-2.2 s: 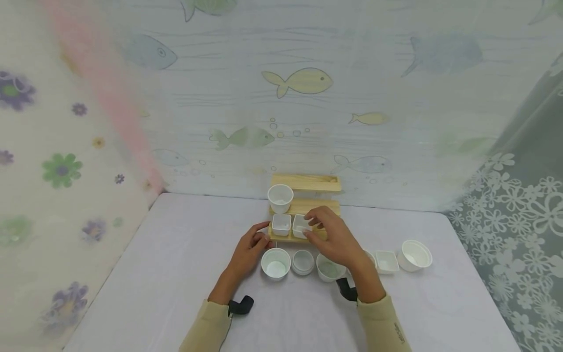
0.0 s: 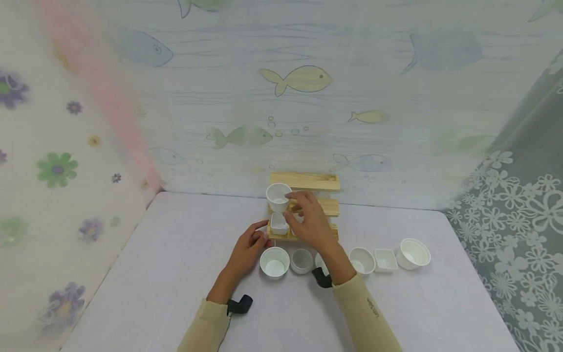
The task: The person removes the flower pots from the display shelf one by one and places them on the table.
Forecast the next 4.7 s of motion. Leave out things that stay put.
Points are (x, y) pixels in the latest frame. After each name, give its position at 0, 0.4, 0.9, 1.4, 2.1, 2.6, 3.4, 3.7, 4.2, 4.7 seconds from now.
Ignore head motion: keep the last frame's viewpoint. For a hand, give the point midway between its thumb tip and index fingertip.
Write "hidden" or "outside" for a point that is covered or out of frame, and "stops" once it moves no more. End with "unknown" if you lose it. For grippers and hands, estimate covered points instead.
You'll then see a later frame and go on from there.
round white flower pot: (279, 197) (280, 198) (284, 198) (286, 203) (287, 206) (288, 213) (290, 228) (289, 233) (287, 240) (288, 245)
right hand: (283, 205) (284, 206) (285, 209) (287, 213) (288, 218) (289, 227) (290, 242) (290, 247) (289, 253) (291, 259)

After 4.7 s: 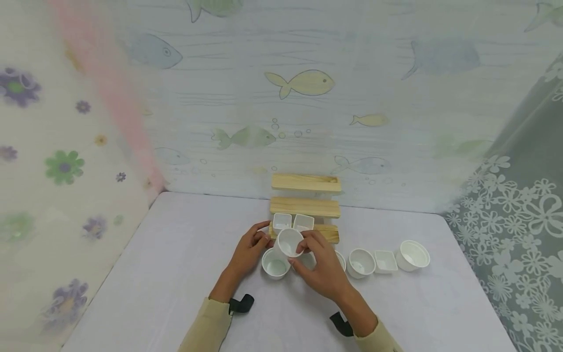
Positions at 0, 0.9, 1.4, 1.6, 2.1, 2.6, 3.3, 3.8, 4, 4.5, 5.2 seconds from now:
round white flower pot: (289, 243) (293, 265) (302, 279) (307, 288) (311, 286) (312, 294) (311, 286) (318, 286) (318, 291) (323, 310) (320, 332)
left hand: (268, 229) (268, 234) (269, 240) (270, 246) (270, 246) (270, 247) (269, 241) (269, 241) (269, 242) (272, 252) (275, 259)
right hand: (292, 257) (297, 279) (307, 293) (312, 303) (316, 302) (319, 310) (319, 302) (325, 303) (327, 307) (333, 328) (330, 347)

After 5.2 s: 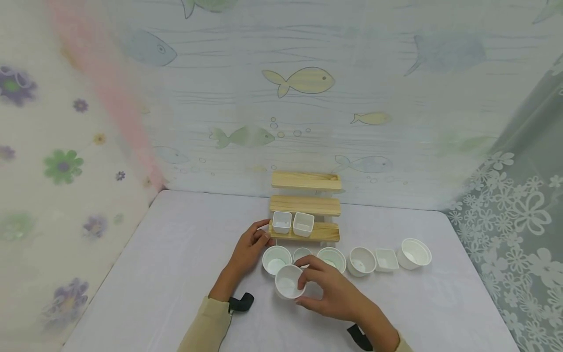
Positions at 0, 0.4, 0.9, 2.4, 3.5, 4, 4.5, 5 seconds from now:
round white flower pot: (289, 283) (285, 286) (282, 288) (274, 298) (271, 288) stops
left hand: (268, 227) (268, 227) (268, 227) (268, 227) (266, 212) (267, 212) (267, 217) (267, 222)
right hand: (296, 296) (291, 300) (289, 302) (284, 305) (276, 269) (292, 239) (299, 220) (302, 228)

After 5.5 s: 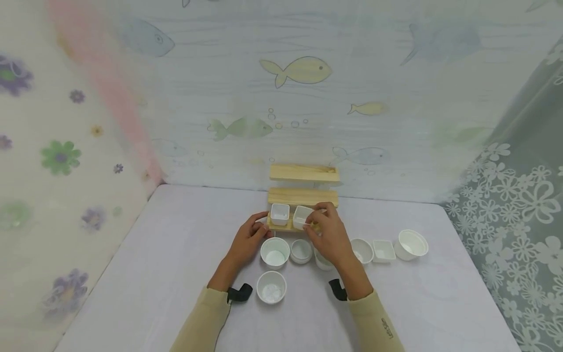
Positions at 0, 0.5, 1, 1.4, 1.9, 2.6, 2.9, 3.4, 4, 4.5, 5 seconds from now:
square white flower pot: (303, 217) (306, 218) (302, 224) (299, 224) (300, 239) (299, 265) (297, 273) stops
left hand: (266, 219) (266, 220) (265, 220) (266, 216) (266, 213) stops
right hand: (303, 226) (307, 229) (303, 236) (300, 236) (300, 249) (298, 276) (296, 283) (291, 267) (290, 234) (286, 219) (279, 213)

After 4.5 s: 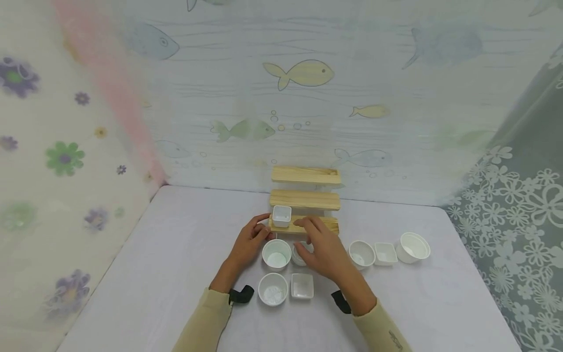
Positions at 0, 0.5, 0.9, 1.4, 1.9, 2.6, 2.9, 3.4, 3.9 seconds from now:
square white flower pot: (281, 216) (281, 216) (284, 219) (290, 226) (295, 232) (307, 256) (314, 267) (326, 286) (330, 289)
right hand: (293, 234) (284, 227) (283, 231) (291, 236) (296, 246) (308, 271) (317, 284) (328, 302) (333, 304)

